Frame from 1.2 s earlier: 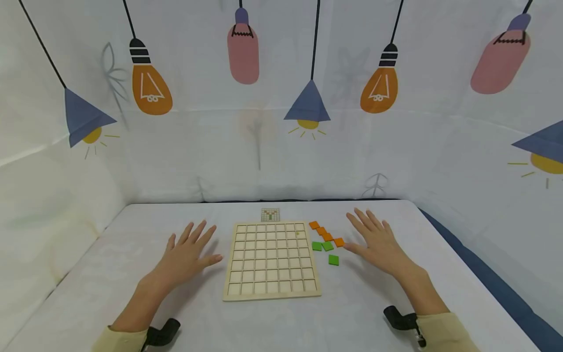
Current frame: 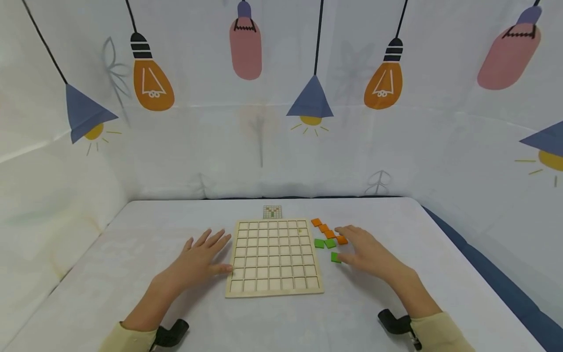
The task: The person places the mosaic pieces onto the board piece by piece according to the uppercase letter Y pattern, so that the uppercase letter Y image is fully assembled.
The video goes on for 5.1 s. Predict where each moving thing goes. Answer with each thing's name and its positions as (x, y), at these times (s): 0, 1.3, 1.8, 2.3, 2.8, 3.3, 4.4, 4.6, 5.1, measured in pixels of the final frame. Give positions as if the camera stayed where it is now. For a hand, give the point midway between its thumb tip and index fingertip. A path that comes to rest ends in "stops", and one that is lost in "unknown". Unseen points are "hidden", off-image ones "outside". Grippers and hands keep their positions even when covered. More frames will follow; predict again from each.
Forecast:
green square mosaic tile: (335, 257) (335, 257) (335, 256) (336, 255) (335, 255) (336, 256) (329, 251) (326, 251) (318, 250)
right hand: (338, 246) (335, 260) (335, 260) (337, 260) (338, 260) (338, 262) (332, 256) (329, 256) (322, 257)

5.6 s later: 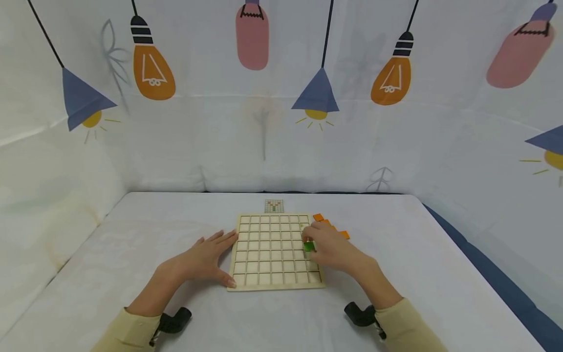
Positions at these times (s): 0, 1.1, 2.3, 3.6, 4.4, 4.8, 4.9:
green square mosaic tile: (309, 246) (290, 258) (281, 266) stops
right hand: (311, 253) (290, 264) (282, 274) (276, 274) (284, 267) (292, 258) (293, 257)

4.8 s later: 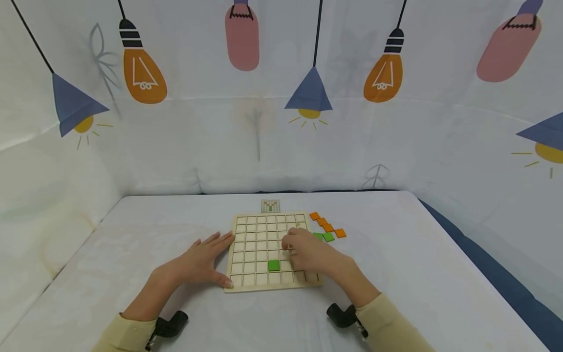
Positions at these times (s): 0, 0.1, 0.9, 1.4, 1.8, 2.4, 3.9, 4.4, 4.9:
green square mosaic tile: (318, 236) (318, 236) (318, 236) (318, 236) (318, 235) (318, 236) (317, 235) (310, 237) (305, 240)
right hand: (288, 257) (289, 256) (304, 240) (314, 235) (319, 237) (319, 240) (318, 240) (312, 244) (306, 247)

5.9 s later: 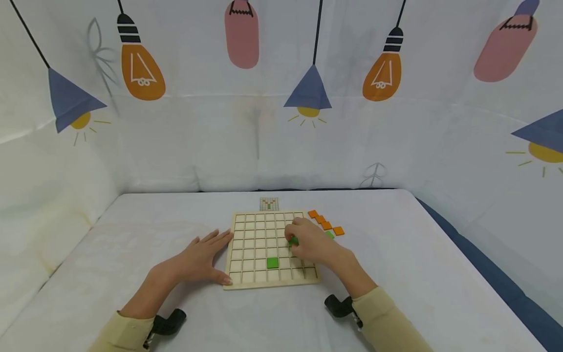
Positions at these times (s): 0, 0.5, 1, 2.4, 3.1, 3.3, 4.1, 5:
green square mosaic tile: (293, 242) (290, 240) (284, 245) (284, 244) (278, 244) (277, 246) (274, 250) (272, 253)
right hand: (293, 248) (289, 246) (281, 251) (283, 252) (277, 251) (275, 253) (272, 257) (270, 256)

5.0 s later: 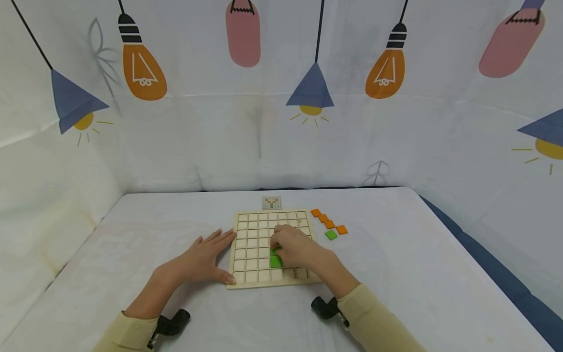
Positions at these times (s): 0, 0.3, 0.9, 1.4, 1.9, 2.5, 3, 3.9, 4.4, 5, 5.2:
right hand: (273, 256) (273, 256) (279, 253) (287, 247) (301, 241) (316, 233) (324, 232) (330, 237) stops

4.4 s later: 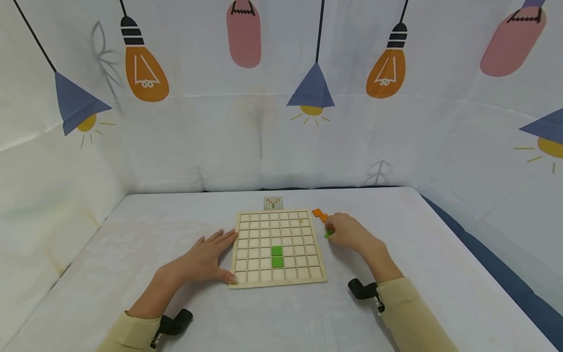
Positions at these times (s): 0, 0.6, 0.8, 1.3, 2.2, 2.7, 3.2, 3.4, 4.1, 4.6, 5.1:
green square mosaic tile: (328, 235) (328, 236) (326, 236) (327, 236) (325, 234) (318, 232) (316, 232) (314, 233) (304, 234) (299, 236) (296, 237)
right hand: (331, 236) (332, 240) (330, 240) (331, 240) (329, 238) (322, 237) (318, 238) (317, 238) (307, 240) (302, 242) (298, 244)

